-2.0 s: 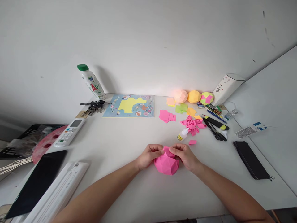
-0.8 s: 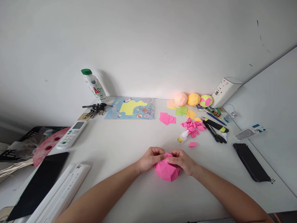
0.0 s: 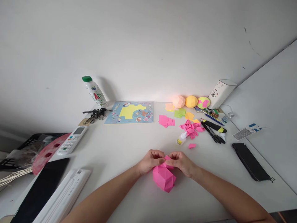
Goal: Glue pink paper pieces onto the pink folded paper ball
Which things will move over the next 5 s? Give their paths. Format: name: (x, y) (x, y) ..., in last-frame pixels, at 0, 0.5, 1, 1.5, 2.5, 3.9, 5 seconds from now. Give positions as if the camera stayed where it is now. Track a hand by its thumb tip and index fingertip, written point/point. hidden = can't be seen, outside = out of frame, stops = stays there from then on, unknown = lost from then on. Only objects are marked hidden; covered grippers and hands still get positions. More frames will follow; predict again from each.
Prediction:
folded pink paper piece: (192, 146) (192, 146) (192, 146) (192, 147) (180, 150) (175, 166) (174, 163)
left hand: (165, 160)/(163, 164) (165, 160)/(163, 164) (166, 165)/(163, 167) (165, 169)/(163, 170) (166, 170)/(164, 170) (164, 168)/(164, 168) (166, 171)/(166, 170)
right hand: (166, 162)/(171, 164) (167, 163)/(171, 164) (183, 171)/(184, 169) (191, 148)/(194, 147) (187, 153)/(181, 152) (176, 167)/(173, 164) (175, 167)/(177, 164)

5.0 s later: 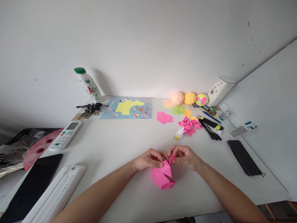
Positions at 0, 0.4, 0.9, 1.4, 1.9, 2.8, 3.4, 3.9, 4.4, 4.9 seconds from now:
pink folded paper ball: (162, 176) (162, 177) (163, 178) (163, 180) (163, 180) (161, 180) (162, 180) (162, 179) (162, 179) (167, 156)
folded pink paper piece: (172, 159) (174, 155) (172, 162) (172, 165) (172, 166) (171, 167) (171, 167) (170, 167) (170, 168) hidden
left hand: (163, 167)/(163, 165) (163, 168)/(160, 169) (163, 169)/(159, 170) (163, 171)/(160, 172) (164, 171)/(159, 172) (164, 171)/(157, 171) (163, 171)/(159, 172) (164, 170)/(159, 171) (164, 171)/(160, 172) (154, 141)/(162, 142)
right hand: (173, 163)/(175, 160) (173, 152)/(173, 155) (170, 157)/(171, 162) (169, 160)/(172, 165) (169, 160)/(171, 165) (168, 162)/(170, 167) (167, 162)/(169, 167) (167, 164)/(165, 162) (166, 166)/(165, 163) (174, 154)/(176, 153)

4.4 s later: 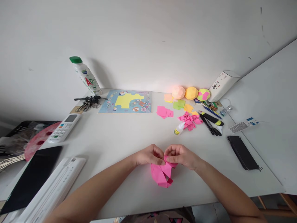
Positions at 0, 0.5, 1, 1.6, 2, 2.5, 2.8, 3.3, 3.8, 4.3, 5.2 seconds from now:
pink folded paper ball: (162, 172) (167, 150) (164, 149) (165, 151) (164, 151) (169, 140) (169, 141) (168, 143) (164, 143) (164, 144) (166, 149)
left hand: (164, 165)/(160, 165) (154, 135)/(162, 136) (163, 148)/(166, 137) (162, 146)/(168, 138) (161, 144)/(168, 138) (153, 137)/(154, 142) (169, 153)/(170, 158) (166, 148)/(163, 153) (168, 149)/(164, 153) (167, 149)/(168, 152) (167, 152)/(168, 153)
right hand: (166, 160)/(165, 156) (175, 148)/(177, 147) (173, 146)/(172, 139) (170, 154)/(174, 155) (170, 153)/(171, 155) (175, 145)/(176, 148) (171, 143)/(172, 149) (167, 149)/(170, 151) (168, 150)/(169, 153) (167, 154)/(167, 154) (176, 136)/(181, 126)

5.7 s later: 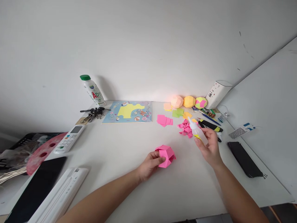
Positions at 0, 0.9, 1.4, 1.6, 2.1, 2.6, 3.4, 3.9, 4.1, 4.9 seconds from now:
small glue bottle with yellow label: (198, 133) (186, 158) (186, 160) (186, 160) (186, 161) stops
right hand: (195, 139)/(199, 129) (185, 158)/(189, 155) (184, 160)/(188, 158) (184, 160)/(188, 159) (184, 161)/(188, 160) (184, 163)/(187, 162) (183, 165)/(186, 164) (183, 166)/(186, 166) (183, 163)/(187, 163) (184, 166)/(185, 166)

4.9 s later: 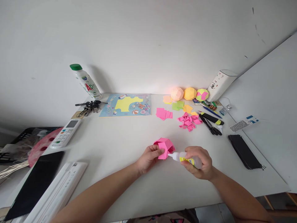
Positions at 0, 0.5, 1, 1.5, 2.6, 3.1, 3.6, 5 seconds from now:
small glue bottle with yellow label: (186, 159) (185, 159) (194, 130) (182, 130) stops
pile of pink paper pieces: (189, 121) (189, 121) (189, 121) (189, 121) (192, 122) (195, 133) stops
right hand: (184, 161)/(186, 161) (183, 160)/(186, 161) (200, 129)/(195, 132) (179, 134)/(180, 127) (182, 125)/(179, 120) (186, 125)/(180, 123) (190, 129)/(183, 129) (177, 149)/(179, 152)

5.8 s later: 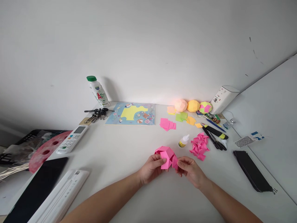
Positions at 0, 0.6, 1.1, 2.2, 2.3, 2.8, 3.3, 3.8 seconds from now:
folded pink paper piece: (175, 162) (174, 164) (173, 165) (173, 164) (173, 165) (174, 167) (174, 168) (174, 170)
left hand: (166, 159)/(167, 166) (167, 159)/(167, 166) (167, 159)/(167, 166) (168, 159)/(170, 165) (168, 160)/(170, 165) (169, 161)/(170, 167) (170, 163)/(171, 167) (174, 172)/(176, 168)
right hand: (177, 162)/(177, 165) (176, 163)/(176, 168) (175, 164)/(173, 169) (175, 163)/(174, 168) (175, 164)/(174, 168) (174, 165)/(174, 170) (173, 167)/(173, 170) (173, 168)/(174, 174)

